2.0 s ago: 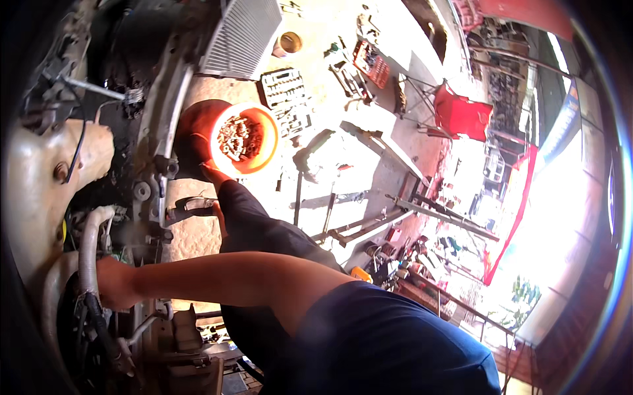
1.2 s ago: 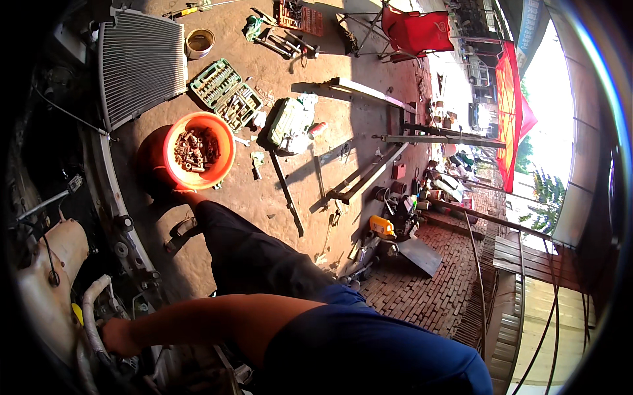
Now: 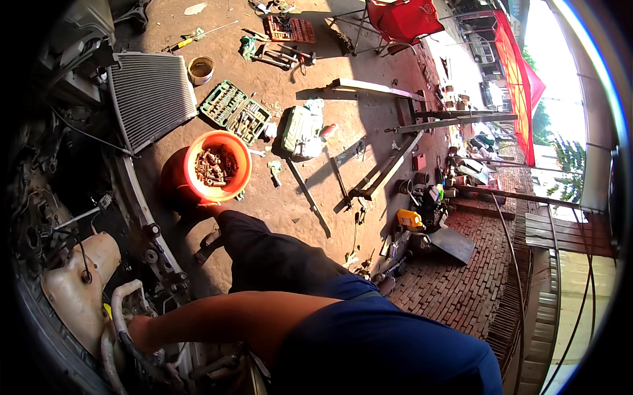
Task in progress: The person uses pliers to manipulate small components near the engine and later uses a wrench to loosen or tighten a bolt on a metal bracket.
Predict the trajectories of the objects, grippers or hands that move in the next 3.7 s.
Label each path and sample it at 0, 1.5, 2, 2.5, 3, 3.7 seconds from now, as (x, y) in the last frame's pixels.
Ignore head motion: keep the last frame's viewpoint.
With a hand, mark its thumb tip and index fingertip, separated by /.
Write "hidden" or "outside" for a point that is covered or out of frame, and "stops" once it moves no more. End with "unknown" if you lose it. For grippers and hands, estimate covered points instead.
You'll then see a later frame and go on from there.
right hand: (146, 351)/(144, 347) (157, 341)/(145, 341) (157, 339)/(143, 339) (153, 334)/(146, 334) (143, 335)/(135, 337) (142, 334)/(134, 335)

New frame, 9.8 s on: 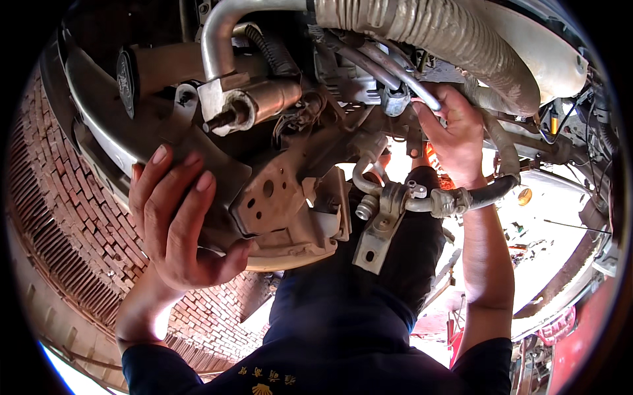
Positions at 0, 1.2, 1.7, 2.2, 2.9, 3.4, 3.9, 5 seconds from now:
small black electrical connector: hidden hidden hidden hidden (419, 109) (448, 131) (472, 130) (471, 136)
left hand: (240, 240)/(199, 172) (238, 222)/(194, 158) (234, 223)/(193, 159) (239, 225)/(198, 160) (237, 228)/(196, 162) (237, 230)/(192, 165) stops
right hand: (418, 105)/(419, 91) (412, 91)/(418, 71) (417, 91)/(418, 78) (435, 104)/(436, 91) (429, 109)/(420, 88) (459, 139)/(441, 113) (482, 135)/(463, 119) (489, 134)/(460, 133)

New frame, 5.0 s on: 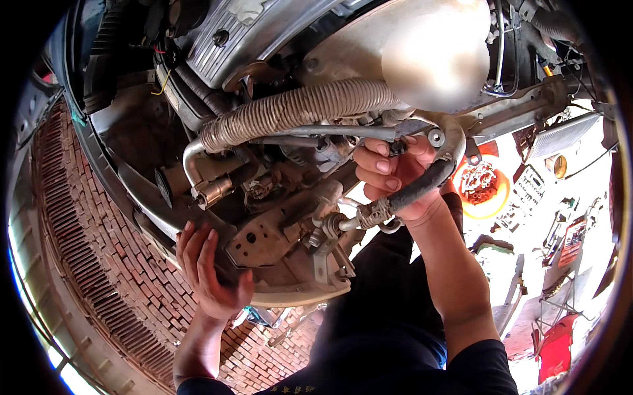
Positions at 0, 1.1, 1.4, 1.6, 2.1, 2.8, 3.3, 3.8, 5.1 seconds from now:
small black electrical connector: (397, 148) (369, 147) (367, 147) (375, 146) (362, 144) (367, 141) (354, 138) (354, 137) hidden
right hand: (414, 136)/(385, 151) (373, 130)/(359, 127) (376, 135)/(366, 132) (386, 137)/(375, 127) (365, 142)/(364, 128) (376, 149)/(377, 135) (360, 138)/(365, 124) (364, 137)/(369, 120) (353, 145)/(364, 136)

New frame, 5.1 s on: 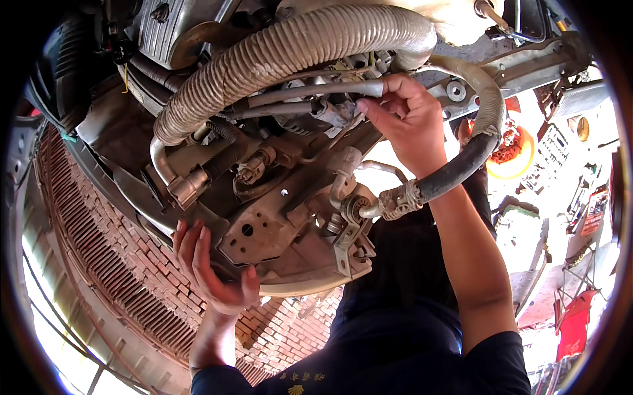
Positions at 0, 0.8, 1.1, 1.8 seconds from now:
small black electrical connector: hidden (357, 94) (362, 94) (382, 101)
right hand: (360, 105)/(371, 93) (368, 91)/(371, 90) (372, 90)/(377, 79) (399, 98)/(377, 80)

